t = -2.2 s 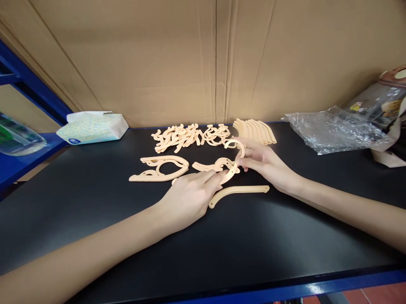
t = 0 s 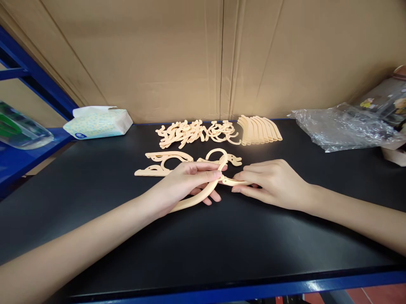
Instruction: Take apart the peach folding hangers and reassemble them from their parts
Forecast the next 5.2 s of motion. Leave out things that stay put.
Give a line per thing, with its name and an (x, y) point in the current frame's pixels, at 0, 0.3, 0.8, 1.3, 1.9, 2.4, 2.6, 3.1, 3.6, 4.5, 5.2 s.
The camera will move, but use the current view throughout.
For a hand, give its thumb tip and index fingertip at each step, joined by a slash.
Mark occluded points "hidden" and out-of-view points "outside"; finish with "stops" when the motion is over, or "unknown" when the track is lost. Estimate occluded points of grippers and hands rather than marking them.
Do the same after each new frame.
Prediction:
peach hanger hook with attached arm: (213, 184) (213, 183) (214, 187) (216, 189) (219, 186) (219, 187) (220, 187) (220, 181) (217, 183) (217, 183) (222, 194)
curved peach hanger arm: (242, 182) (244, 181) (243, 187) (241, 190) (244, 193) (246, 193) (246, 191) (249, 186) (251, 177) (244, 163) (239, 166)
left hand: (226, 174)/(229, 171) (225, 174)/(229, 175) (227, 179)/(226, 181) (228, 183)/(226, 186) (226, 183)/(229, 192) (228, 182)/(229, 194) (229, 182)/(230, 194) (226, 185)/(224, 186) (226, 186)/(217, 190) (226, 185)/(217, 189) (232, 200)/(221, 196)
right hand: (236, 189)/(242, 188) (235, 187)/(244, 184) (235, 192)/(244, 187) (236, 195)/(243, 188) (235, 197)/(251, 195) (237, 196)/(254, 196) (238, 195)/(254, 196) (235, 191)/(253, 191) (235, 187)/(249, 179) (236, 181)/(230, 163) (236, 193)/(237, 178)

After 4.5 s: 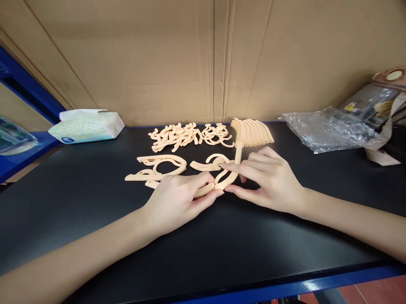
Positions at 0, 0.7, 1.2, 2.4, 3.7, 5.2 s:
peach hanger hook with attached arm: (209, 187) (215, 198) (233, 196) (242, 189) (237, 188) (241, 195)
notched peach hanger extension: (209, 168) (209, 168) hidden hidden hidden (206, 175)
left hand: (218, 190)/(210, 193) (224, 205)/(213, 200) (219, 199)/(220, 195) (218, 191)/(219, 188) (219, 191)/(222, 192) (206, 176)/(202, 179)
right hand: (228, 186)/(222, 167) (228, 198)/(229, 182) (241, 175)/(237, 179) (244, 171)/(239, 174) (236, 175)/(238, 179) (230, 203)/(232, 198)

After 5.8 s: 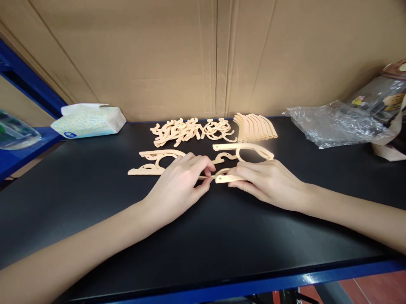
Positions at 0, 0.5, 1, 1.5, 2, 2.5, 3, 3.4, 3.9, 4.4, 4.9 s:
curved peach hanger arm: (244, 146) (245, 150) (244, 149) (245, 140) (245, 142) (245, 141) (245, 144) (244, 149) (244, 147) (242, 151) (243, 155)
notched peach hanger extension: (207, 177) (215, 169) (212, 176) (213, 175) (212, 174) (209, 181) (210, 184) (213, 186) (210, 185) (213, 187) (213, 187)
left hand: (208, 177)/(212, 176) (204, 180)/(214, 177) (203, 180)/(208, 186) (216, 176)/(207, 189) (217, 174)/(205, 191) (223, 186)/(204, 192) (221, 188)/(205, 193) (219, 190)/(204, 190) (219, 189)/(205, 190) (221, 190)/(204, 192) (220, 188)/(204, 188)
right hand: (232, 183)/(229, 178) (233, 181)/(235, 179) (234, 183)/(234, 181) (232, 180)/(233, 179) (232, 181)/(231, 178) (232, 184)/(230, 179) (232, 187)/(231, 181) (234, 189)/(232, 184) (232, 188)/(230, 181) (233, 190)/(228, 187) (232, 190)/(229, 189)

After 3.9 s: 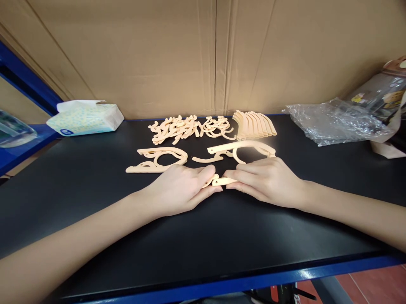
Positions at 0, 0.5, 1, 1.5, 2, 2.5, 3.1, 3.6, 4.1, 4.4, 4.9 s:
peach hanger hook with attached arm: (235, 180) (236, 182) (236, 181) (236, 182) (236, 183) (236, 182) (236, 182) (234, 185) (234, 176) (240, 172) (242, 192)
curved peach hanger arm: (242, 144) (240, 148) (242, 152) (241, 151) (241, 151) (241, 151) (241, 152) (238, 151) (236, 144) (235, 143) (232, 148)
notched peach hanger extension: (208, 182) (212, 184) (211, 184) (210, 185) (210, 187) (211, 188) (210, 188) hidden hidden hidden (191, 193)
left hand: (218, 186)/(203, 188) (219, 187)/(203, 190) (218, 185)/(202, 186) (216, 186)/(202, 187) (217, 186)/(203, 187) (219, 187)/(201, 187) (219, 187)/(202, 189) (223, 192)/(207, 191) (216, 181)/(210, 183) (214, 181)/(207, 182) (223, 215)/(213, 208)
right hand: (231, 185)/(229, 178) (231, 187)/(227, 185) (231, 187)/(228, 186) (230, 187)/(232, 185) (231, 187)/(231, 184) (231, 187)/(232, 186) (230, 188)/(232, 189) (231, 189)/(235, 188) (235, 173)/(236, 171) (243, 148)/(238, 156) (238, 155)/(234, 159)

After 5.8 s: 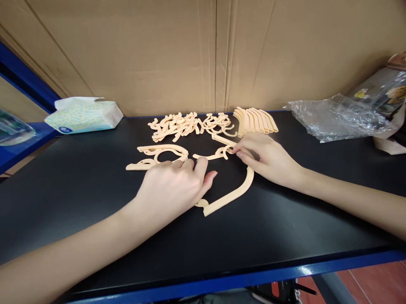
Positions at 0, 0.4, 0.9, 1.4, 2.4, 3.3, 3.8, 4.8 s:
peach hanger hook with attached arm: (236, 193) (243, 189) (242, 184) (233, 179) (204, 199) (213, 169) (215, 172) (210, 166)
curved peach hanger arm: (235, 146) (235, 146) (235, 146) (232, 148) (227, 188) (219, 185) (220, 188) (221, 184)
notched peach hanger extension: (199, 203) (233, 181) hidden hidden (211, 173) (222, 172) (224, 175) hidden
notched peach hanger extension: (217, 154) (217, 154) (217, 154) (217, 154) (217, 154) (222, 153) (234, 158) (245, 164)
left hand: (212, 172)/(193, 175) (232, 215)/(226, 194) (222, 198)/(232, 189) (218, 178)/(220, 161) (212, 176)/(208, 165) (209, 169)/(213, 174) (210, 170)/(212, 180) (223, 190)/(228, 182)
right hand: (241, 153)/(234, 156) (241, 154)/(235, 156) (241, 154)/(234, 155) (239, 157)/(232, 158) (230, 216)/(224, 193) (243, 157)/(232, 162) (249, 166)/(244, 171) (246, 163)/(254, 168)

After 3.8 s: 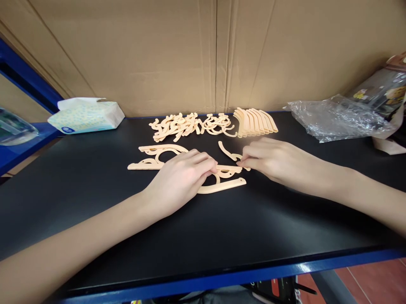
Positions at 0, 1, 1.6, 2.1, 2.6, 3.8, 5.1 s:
peach hanger hook with attached arm: (215, 171) (210, 165) (212, 166) (209, 166) (209, 165) (219, 164) (212, 165)
curved peach hanger arm: (220, 187) (222, 183) (223, 184) (221, 183) (220, 181) (227, 178) (228, 185)
notched peach hanger extension: (225, 174) hidden (221, 165) (222, 165) (222, 164) (227, 166) (223, 164)
notched peach hanger extension: (234, 157) (245, 163) (259, 164) (264, 164) (252, 165) (257, 170) (267, 178)
left hand: (211, 170)/(212, 179) (223, 189)/(229, 181) (225, 190)/(220, 189) (225, 187)/(220, 187) (224, 186)/(218, 187) (225, 183)/(232, 178) (227, 186)/(225, 185)
right hand: (249, 166)/(244, 171) (246, 162)/(254, 168) (245, 169)/(260, 164) (248, 148)/(257, 152) (245, 167)/(255, 173) (243, 178)/(247, 182) (247, 188)/(243, 184)

